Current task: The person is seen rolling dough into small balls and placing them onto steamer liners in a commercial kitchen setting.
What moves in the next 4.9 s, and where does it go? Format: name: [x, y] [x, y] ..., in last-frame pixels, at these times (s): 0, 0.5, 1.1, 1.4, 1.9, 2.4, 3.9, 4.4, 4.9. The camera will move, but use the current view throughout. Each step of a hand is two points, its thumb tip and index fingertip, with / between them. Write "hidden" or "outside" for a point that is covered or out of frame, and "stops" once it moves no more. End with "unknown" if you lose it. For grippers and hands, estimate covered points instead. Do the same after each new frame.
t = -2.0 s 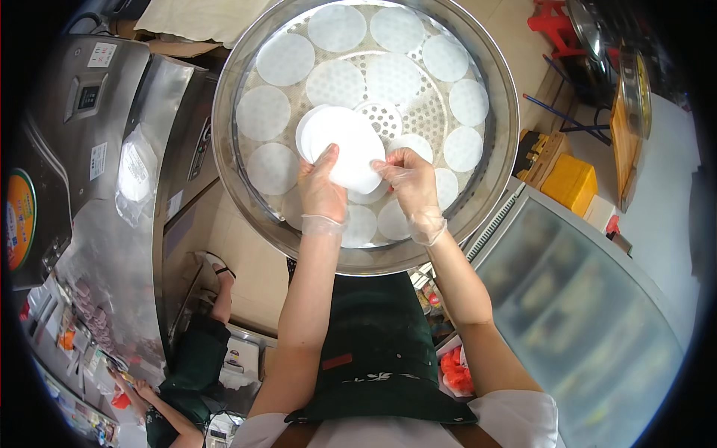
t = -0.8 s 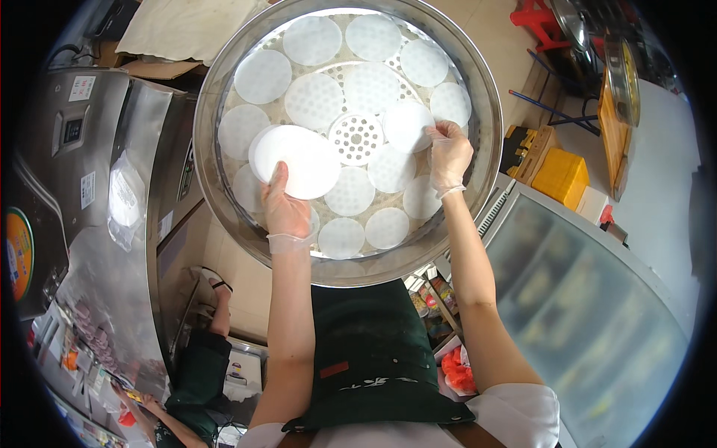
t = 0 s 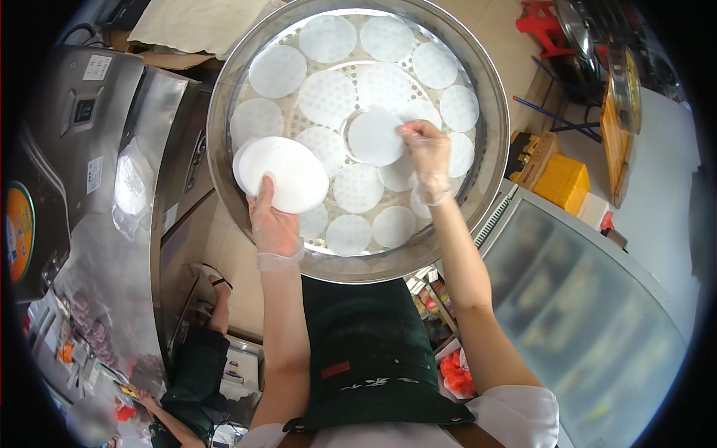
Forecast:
stack of white round steamer liners: [281, 175] [313, 191] [214, 134] [178, 105] [185, 85] [169, 104] hidden hidden hidden
white round steamer liner: [375, 137] [333, 94] [333, 94] [333, 94] [333, 94] [333, 94] hidden hidden hidden
clear plastic bag of liners: [132, 187] [132, 187] [132, 187] [146, 176] [136, 170] [148, 150] [143, 181] stops
purple dough piece: hidden hidden [97, 337] [97, 337] [97, 337] [97, 337] [96, 308] [118, 317] [123, 312]
left hand: [266, 178]/[259, 164] [295, 194]/[290, 179] [191, 208]/[157, 199] [178, 193]/[144, 183] [153, 181]/[151, 183] [172, 187]/[157, 185] [112, 288]/[95, 283] [143, 315]/[123, 316] [145, 325]/[134, 321]
right hand: [400, 129]/[401, 129] [346, 195]/[342, 175] [222, 132]/[236, 116] [182, 98]/[194, 85] [191, 81]/[204, 70] [180, 101]/[190, 78] [139, 253]/[120, 247] [117, 287]/[112, 277] [126, 281]/[118, 276]

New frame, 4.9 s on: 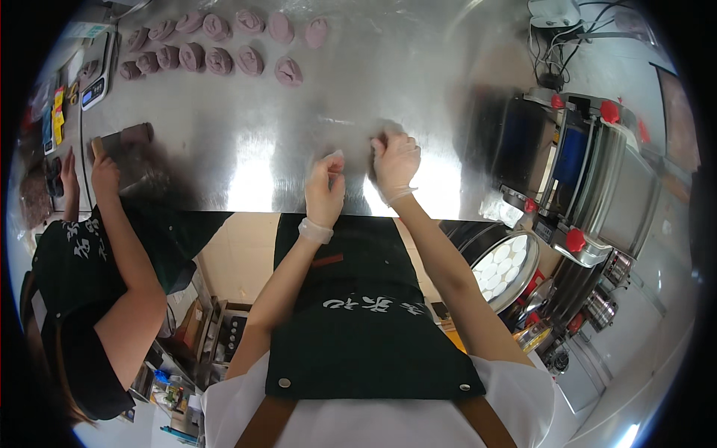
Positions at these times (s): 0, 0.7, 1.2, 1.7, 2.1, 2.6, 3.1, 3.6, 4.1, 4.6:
purple dough piece: [378, 158] [391, 167] [397, 171] [391, 174] [392, 177] [384, 170] [385, 166] [392, 171] [400, 175] [406, 177]
left hand: [340, 175]/[339, 157] [383, 168]/[385, 156] [381, 176]/[388, 165] [374, 187]/[384, 172] [385, 196]/[386, 180] [379, 185]/[383, 172] [379, 178]/[380, 167] [382, 177]/[381, 172] [391, 185]/[396, 180] [393, 186]/[400, 176]
right hand: [381, 139]/[390, 131] [396, 131]/[397, 139] [411, 142]/[413, 145] [398, 152]/[406, 148] [410, 165]/[407, 168] [374, 131]/[383, 131] [383, 124]/[392, 135] [401, 137]/[404, 149] [403, 149]/[408, 158] [413, 150]/[416, 150]

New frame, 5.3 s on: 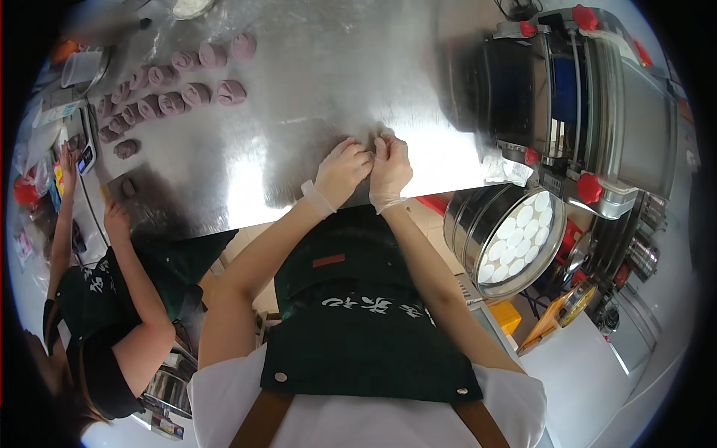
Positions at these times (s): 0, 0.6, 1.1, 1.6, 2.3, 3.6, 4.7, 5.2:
purple dough piece: [372, 157] [366, 162] [360, 162] [366, 157] [378, 151] [387, 164] [381, 158] [381, 162]
left hand: [364, 172]/[375, 161] [373, 184]/[374, 166] [370, 174]/[357, 157] [369, 164]/[362, 152] [379, 163]/[376, 148] [383, 177]/[387, 154] [377, 171]/[383, 144] [378, 174]/[386, 151]
right hand: [384, 140]/[387, 137] [394, 150]/[392, 146] [343, 128]/[355, 128] [352, 113]/[368, 125] [382, 117]/[391, 130] [408, 144]/[407, 147] [400, 136]/[402, 141] [399, 139]/[396, 146]

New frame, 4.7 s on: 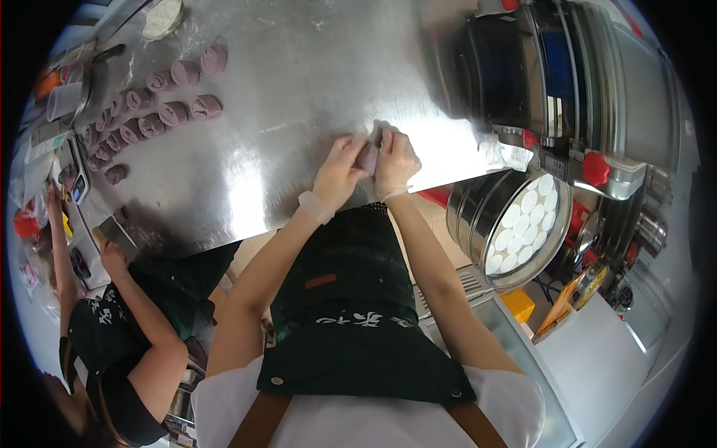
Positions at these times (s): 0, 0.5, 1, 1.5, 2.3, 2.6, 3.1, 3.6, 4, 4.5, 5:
purple dough piece: [367, 157] [367, 161] [364, 160] [370, 177] [375, 179] [375, 179] [391, 173] [405, 163] [407, 162] [416, 166] [414, 168]
left hand: [365, 170]/[367, 142] [366, 173]/[371, 148] [358, 168]/[368, 144] [372, 193]/[377, 160] [403, 196]/[368, 132] [407, 198]/[370, 125] [401, 158]/[397, 123] [410, 152]/[401, 111] [426, 166]/[410, 111] [424, 153]/[415, 105] [434, 177]/[428, 122]
right hand: [385, 131]/[388, 137] [383, 134]/[382, 142] [379, 127]/[381, 133] [391, 154]/[394, 156] [394, 149]/[354, 138] [414, 151]/[360, 132] [432, 144]/[373, 118] [427, 138]/[375, 128] [439, 125]/[387, 109] [435, 122]/[376, 117] [434, 123]/[374, 126]

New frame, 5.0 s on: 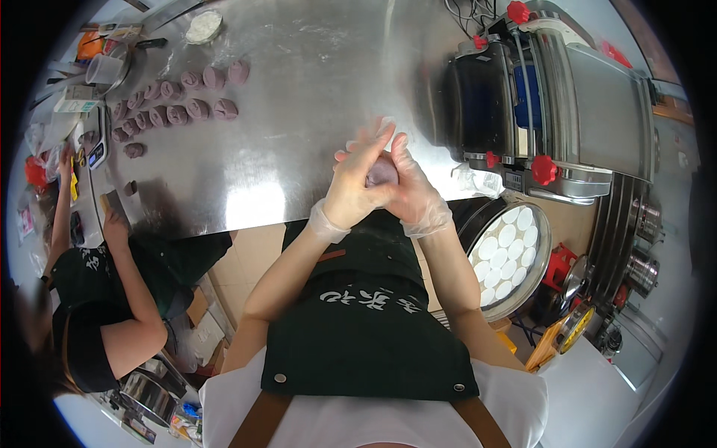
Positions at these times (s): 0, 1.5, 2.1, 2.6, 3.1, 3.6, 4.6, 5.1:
purple dough piece: [381, 172] [391, 181] [351, 208] [351, 192] [351, 177] stops
left hand: [397, 180]/[395, 134] [396, 168]/[386, 126] [350, 186]/[351, 160] [313, 187]/[317, 148] [322, 199]/[330, 153] [341, 177]/[351, 141] [338, 177]/[344, 141] [340, 176]/[339, 136]
right hand: [399, 135]/[353, 137] [404, 146]/[370, 134] [370, 184]/[346, 173] [337, 170]/[365, 144] [381, 163]/[371, 164] [355, 181]/[363, 144] [366, 178]/[375, 137] [360, 176]/[364, 144]

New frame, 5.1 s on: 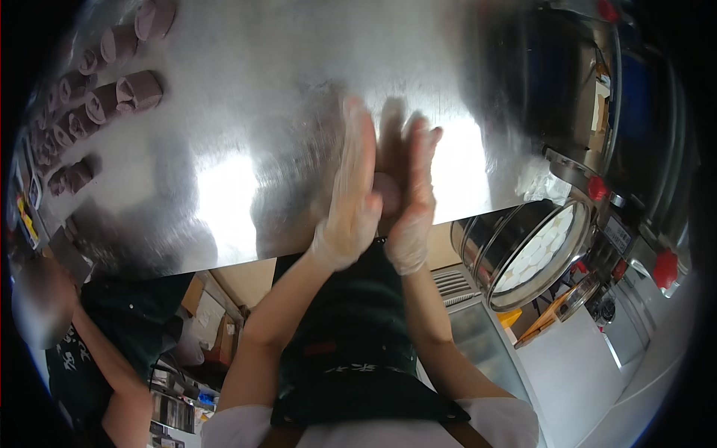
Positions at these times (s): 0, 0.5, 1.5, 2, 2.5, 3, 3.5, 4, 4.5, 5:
purple dough piece: [385, 192] [389, 190] [381, 195] [377, 197] [377, 193] [378, 188] [382, 174] [369, 161] [539, 256] [549, 202]
left hand: [382, 211]/[370, 115] [386, 228]/[370, 130] [383, 222]/[366, 116] [364, 237]/[346, 131] [364, 212]/[354, 101] [365, 240]/[357, 137] [340, 180]/[318, 120] [299, 149]/[299, 118] [268, 133]/[277, 100] [246, 132]/[256, 101]
right hand: [422, 216]/[414, 126] [415, 215]/[405, 116] [434, 214]/[426, 112] [417, 222]/[409, 117] [416, 214]/[415, 103] [424, 178]/[425, 98] [421, 180]/[438, 143] [377, 185]/[379, 154] [529, 254]/[547, 249] [543, 203]/[553, 199]

